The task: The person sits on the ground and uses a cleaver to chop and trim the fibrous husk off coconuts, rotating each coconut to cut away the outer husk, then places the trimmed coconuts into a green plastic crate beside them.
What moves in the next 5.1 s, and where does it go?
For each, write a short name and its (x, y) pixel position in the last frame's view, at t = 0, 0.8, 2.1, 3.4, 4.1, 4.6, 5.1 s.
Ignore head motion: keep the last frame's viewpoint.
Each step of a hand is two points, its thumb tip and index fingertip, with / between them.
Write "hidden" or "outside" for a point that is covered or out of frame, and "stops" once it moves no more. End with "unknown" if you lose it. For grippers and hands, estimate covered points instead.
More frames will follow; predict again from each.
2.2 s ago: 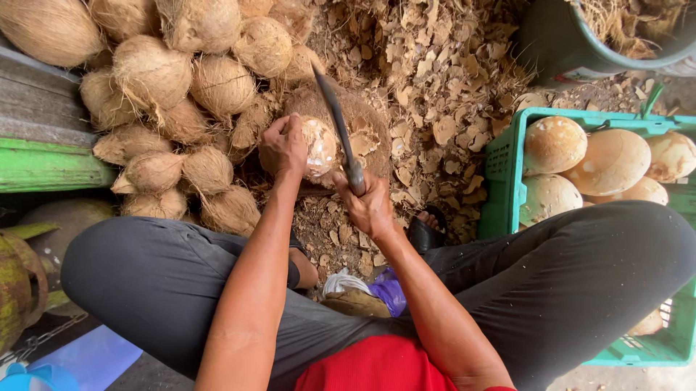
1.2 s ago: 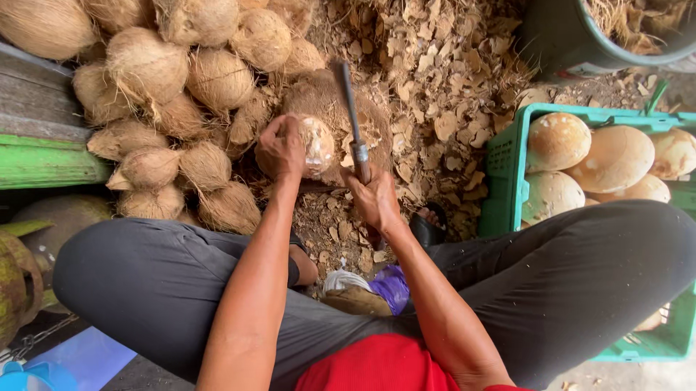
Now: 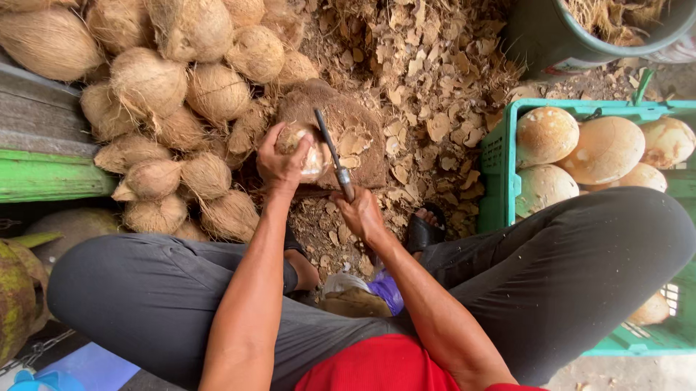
cleaver with wooden handle: (338, 165) (347, 165) (341, 165) (345, 161) (347, 145) (351, 155) (340, 167)
left hand: (304, 141)/(285, 128) (301, 133)/(288, 128) (297, 129)/(289, 125) (290, 125)/(284, 142) (281, 120)/(282, 132) (278, 128)/(282, 143) (289, 126)/(279, 137)
right hand: (336, 196)/(339, 206) (341, 196)/(347, 207) (331, 197)/(343, 208) (348, 195)/(347, 197) (340, 183)/(341, 190) (344, 187)/(351, 202) (334, 196)/(342, 210)

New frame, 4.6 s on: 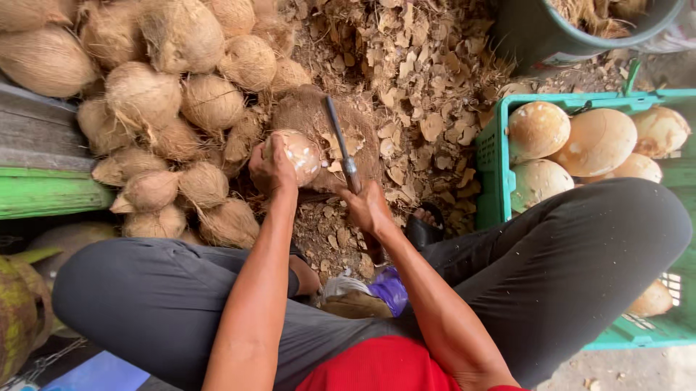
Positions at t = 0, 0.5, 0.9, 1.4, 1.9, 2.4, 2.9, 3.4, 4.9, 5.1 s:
partly trimmed coconut: (291, 159) (289, 155) (290, 156) (305, 151) (307, 152) (309, 153) (306, 148) stops
cleaver with wooden handle: (347, 159) (337, 171) (337, 167) (371, 145) (360, 163) (368, 163) (364, 158) (348, 156) (353, 135) (350, 154)
left hand: (274, 136)/(279, 150) (285, 132)/(275, 144) (282, 130)/(272, 140) (289, 131)/(286, 139) (298, 122)/(292, 129) (303, 125)/(296, 131) (307, 121)/(285, 131) (293, 111)/(299, 126) stops
right hand: (342, 191)/(350, 205) (332, 200)/(340, 214) (329, 200)/(337, 207) (361, 175)/(370, 183) (355, 190)/(366, 205) (358, 189)/(368, 203) (360, 187)/(369, 189) (341, 184)/(358, 198) (345, 170)/(357, 189) (345, 178)/(358, 191)

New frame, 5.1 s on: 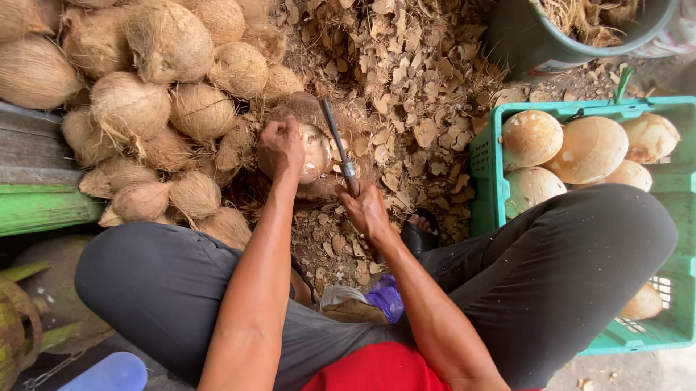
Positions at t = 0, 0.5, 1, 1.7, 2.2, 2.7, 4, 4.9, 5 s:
cleaver with wooden handle: (344, 160) (340, 156) (346, 153) (338, 168) (348, 151) (357, 139) (343, 164) (385, 140) (397, 131)
left hand: (288, 117)/(290, 136) (286, 119)/(294, 137) (287, 119)/(288, 137) (289, 122)/(288, 138) (278, 129)/(281, 141) (274, 130)/(277, 149) (293, 134)/(282, 142) (301, 150)/(270, 135) (281, 129)/(275, 139)
right hand: (339, 184)/(352, 197) (334, 186)/(349, 199) (341, 184)/(353, 199) (337, 201)/(334, 208) (340, 182)/(349, 199) (345, 182)/(353, 196) (344, 192)/(347, 202) (377, 171)/(377, 176) (382, 163)/(385, 173)

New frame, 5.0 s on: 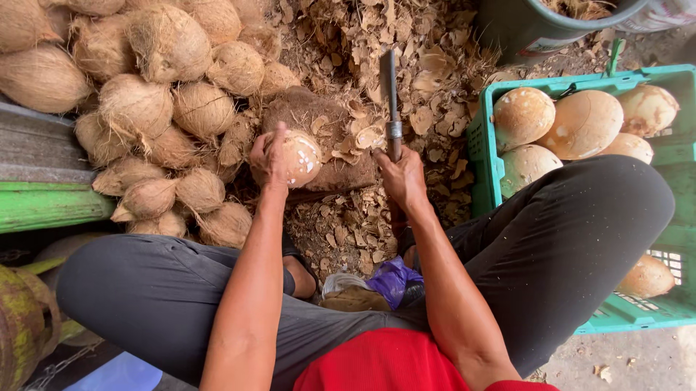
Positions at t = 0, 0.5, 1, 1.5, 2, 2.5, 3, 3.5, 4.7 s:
cleaver with wooden handle: (394, 122) (344, 142) (353, 122) (338, 132) (349, 140) (346, 133) (346, 148) (334, 161) (347, 141)
left hand: (281, 126)/(277, 137) (283, 122)/(285, 131) (285, 125)/(289, 133) (289, 123)/(289, 130) (286, 130)/(287, 136) (286, 126)/(287, 131) (275, 130)/(278, 138) (287, 128)/(276, 137) (287, 128)/(261, 135)
right hand: (380, 154)/(384, 163) (338, 179)/(356, 193) (339, 173)/(350, 191) (334, 177)/(350, 195) (338, 175)/(354, 190) (341, 173)/(355, 187) (338, 180)/(347, 190) (333, 189)/(344, 201) (336, 177)/(350, 189)

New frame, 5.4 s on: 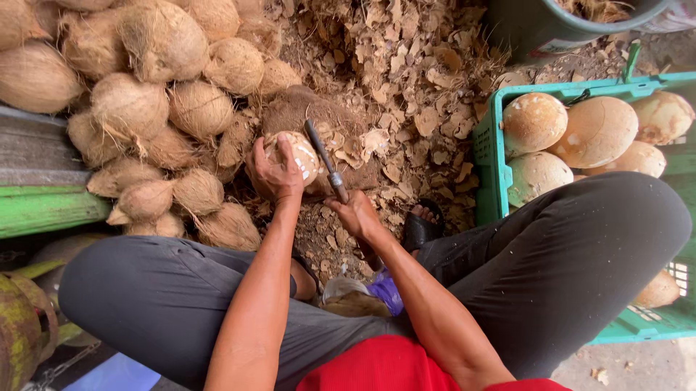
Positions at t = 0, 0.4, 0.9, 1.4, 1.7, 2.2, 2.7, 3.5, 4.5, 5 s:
partly trimmed coconut: (289, 161) (290, 157) (292, 156) (289, 157) (292, 158) (288, 159) (287, 159) (299, 156) (301, 154) (304, 154)
cleaver with wooden handle: (332, 174) (344, 149) (342, 158) (336, 168) (336, 157) (333, 167) (330, 176) (352, 140) (342, 151) (336, 145)
left hand: (284, 137)/(263, 138) (291, 129)/(267, 141) (282, 129)/(269, 138) (293, 133)/(271, 137) (289, 135)/(269, 135) (290, 135)/(271, 134) (287, 134)/(261, 140) (295, 118)/(263, 132) (290, 117)/(294, 136) (294, 121)/(293, 132)
right hand: (330, 203)/(334, 211) (341, 182)/(353, 193) (343, 189)/(344, 195) (339, 198)/(344, 207) (326, 198)/(342, 206) (332, 199)/(335, 206) (326, 205)/(334, 215) (349, 172)/(356, 178) (336, 180)/(347, 192) (337, 183)/(349, 194)

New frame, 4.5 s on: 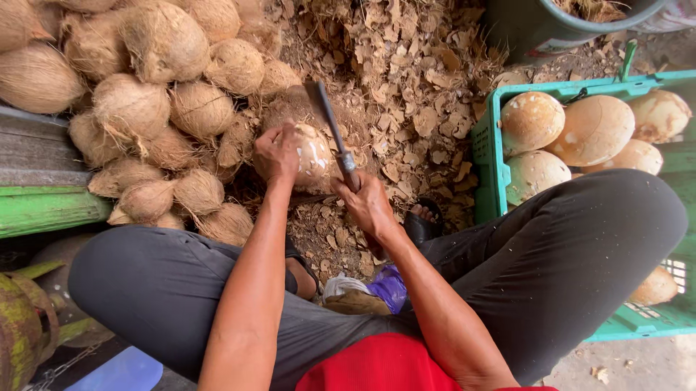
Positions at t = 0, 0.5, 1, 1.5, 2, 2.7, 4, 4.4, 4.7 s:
left hand: (289, 117)/(294, 136) (294, 121)/(292, 132) (289, 129)/(292, 134) (294, 124)/(291, 134) (292, 124)/(293, 135) (301, 124)/(297, 134) (294, 134)/(281, 137) stops
right hand: (335, 179)/(346, 192) (337, 182)/(349, 194) (338, 186)/(351, 198) (334, 187)/(346, 197) (334, 189)/(344, 199) (342, 189)/(346, 195) (338, 185)/(345, 195) (334, 196)/(345, 207) (337, 186)/(342, 195)

